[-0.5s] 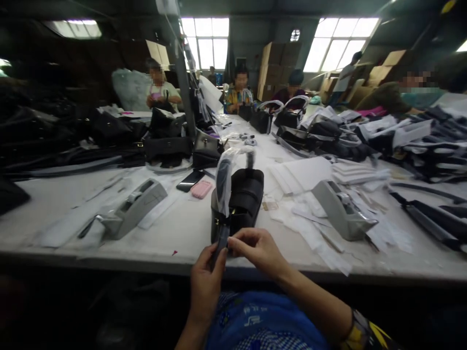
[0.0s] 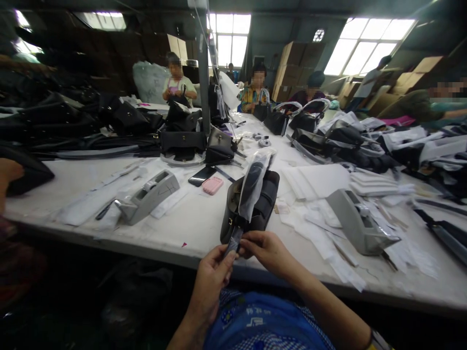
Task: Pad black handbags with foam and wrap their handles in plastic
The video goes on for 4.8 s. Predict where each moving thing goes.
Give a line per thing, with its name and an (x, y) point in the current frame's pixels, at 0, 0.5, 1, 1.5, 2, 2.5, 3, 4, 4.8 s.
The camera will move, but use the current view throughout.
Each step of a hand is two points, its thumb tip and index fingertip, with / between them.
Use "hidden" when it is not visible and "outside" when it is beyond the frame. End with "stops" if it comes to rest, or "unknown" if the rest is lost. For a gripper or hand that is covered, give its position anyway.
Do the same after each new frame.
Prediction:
black handbag with plastic-wrapped handle: (250, 206) (253, 205) (253, 204) (249, 211) (259, 214) (256, 221) stops
clear plastic strap sleeve: hidden hidden hidden hidden hidden hidden (170, 203) (179, 198) (186, 204)
left hand: (235, 250)/(236, 250) (239, 249)/(242, 259) (237, 247)/(240, 260) (237, 246)/(242, 255) (206, 233)/(200, 220) (227, 237)/(224, 224) (190, 193)/(187, 189) (183, 191)/(180, 191) (193, 203)/(192, 195)
right hand: (239, 241)/(238, 251) (237, 244)/(232, 245) (235, 258)/(222, 241) (268, 202)/(257, 199) (287, 93)/(281, 132) (283, 171)/(283, 162) (230, 271)/(221, 261) (230, 273)/(221, 273) (224, 273)/(218, 270)

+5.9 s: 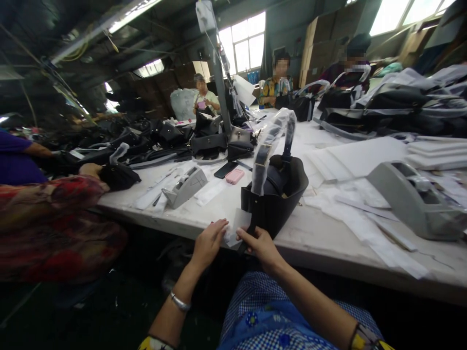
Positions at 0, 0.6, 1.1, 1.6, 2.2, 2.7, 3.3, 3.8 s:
black handbag with plastic-wrapped handle: (274, 196) (275, 197) (274, 197) (271, 197) (271, 197) (271, 194) (273, 187) (271, 188)
clear plastic strap sleeve: (236, 228) (240, 232) (234, 243) (233, 267) (235, 269) (234, 280) (249, 231) (250, 230)
left hand: (223, 228)/(227, 221) (228, 217)/(233, 216) (236, 246)/(233, 244) (238, 267)/(235, 258) (241, 267)/(239, 256) (242, 248)/(243, 242) (248, 204)/(248, 202) (248, 222)/(248, 218)
right hand: (239, 229)/(239, 237) (239, 235)/(240, 243) (248, 235)/(256, 248) (247, 233)/(253, 251) (246, 233)/(252, 252) (250, 230)/(249, 244) (252, 212)/(253, 226) (251, 210)/(255, 227)

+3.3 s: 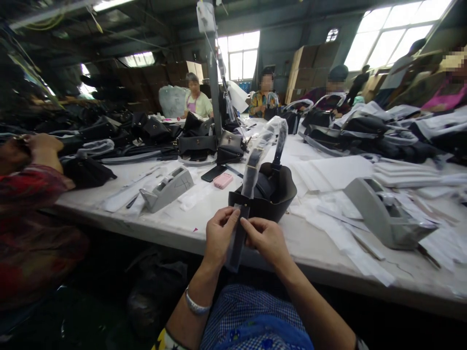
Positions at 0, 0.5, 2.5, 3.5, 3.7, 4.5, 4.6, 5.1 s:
black handbag with plastic-wrapped handle: (264, 194) (262, 195) hidden hidden (256, 206) (260, 200) stops
clear plastic strap sleeve: (236, 240) (237, 239) hidden hidden (233, 229) (237, 240) stops
piece of clear tape: hidden hidden (409, 200) (430, 246) (374, 242) (241, 226) (242, 229) (244, 232)
left hand: (238, 211)/(237, 209) (237, 231)/(236, 226) unknown
right hand: (241, 220)/(241, 235) (240, 218)/(244, 235) (408, 199)/(404, 200) (423, 239)/(431, 249) (382, 242)/(378, 245) (243, 226)/(254, 222) (244, 227)/(254, 228) (243, 231)/(244, 237)

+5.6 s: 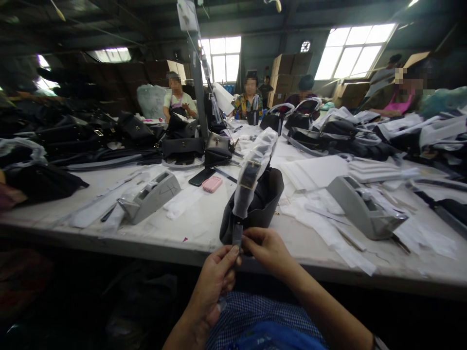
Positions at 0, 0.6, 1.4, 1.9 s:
black handbag with plastic-wrapped handle: (253, 204) (254, 206) (250, 212) (249, 219)
left hand: (238, 247)/(239, 260) (239, 247)/(241, 250) (222, 221)/(218, 209) (245, 211)/(244, 206)
right hand: (239, 241)/(237, 248) (240, 226)/(223, 240) (261, 220)/(262, 210) (248, 198)/(252, 190)

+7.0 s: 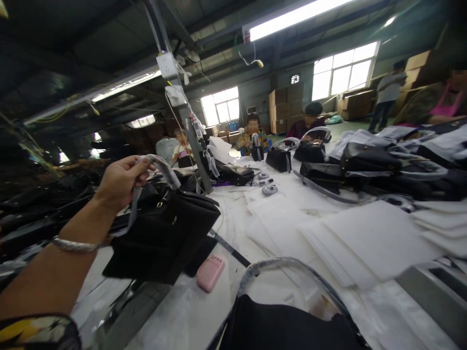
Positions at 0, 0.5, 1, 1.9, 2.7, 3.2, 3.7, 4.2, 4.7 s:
black handbag with plastic-wrapped handle: (288, 329) (288, 329) outside outside outside outside stops
black handbag with gold clasp: (166, 236) (231, 162) (253, 167) stops
white foam sheet: (376, 238) (376, 238) (376, 238) (376, 238) (376, 238) (365, 240) (357, 245) outside outside
left hand: (150, 159)/(151, 164) (214, 89)/(217, 98) (254, 242)/(254, 224) outside outside outside unknown

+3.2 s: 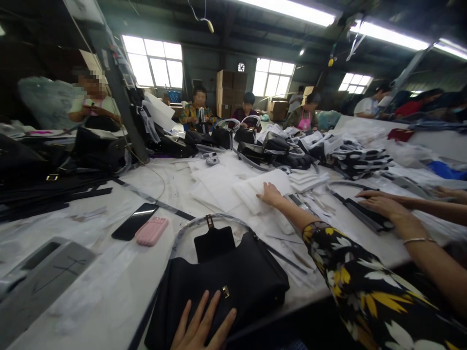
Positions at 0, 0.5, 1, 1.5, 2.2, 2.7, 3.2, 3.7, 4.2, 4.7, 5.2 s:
white foam sheet: (269, 188) (264, 191) (231, 272) (240, 250) (223, 274) (223, 278) (226, 276) (223, 275) (224, 274) (226, 279) (221, 282)
right hand: (257, 194)/(259, 187) (258, 182)/(261, 179) (236, 292)/(214, 260) (253, 270)/(251, 275) (234, 334)/(213, 303) outside/(212, 304) (237, 288)/(225, 287) (240, 296)/(223, 301) (239, 295)/(224, 296) (244, 300)/(221, 286) (243, 304)/(223, 284)

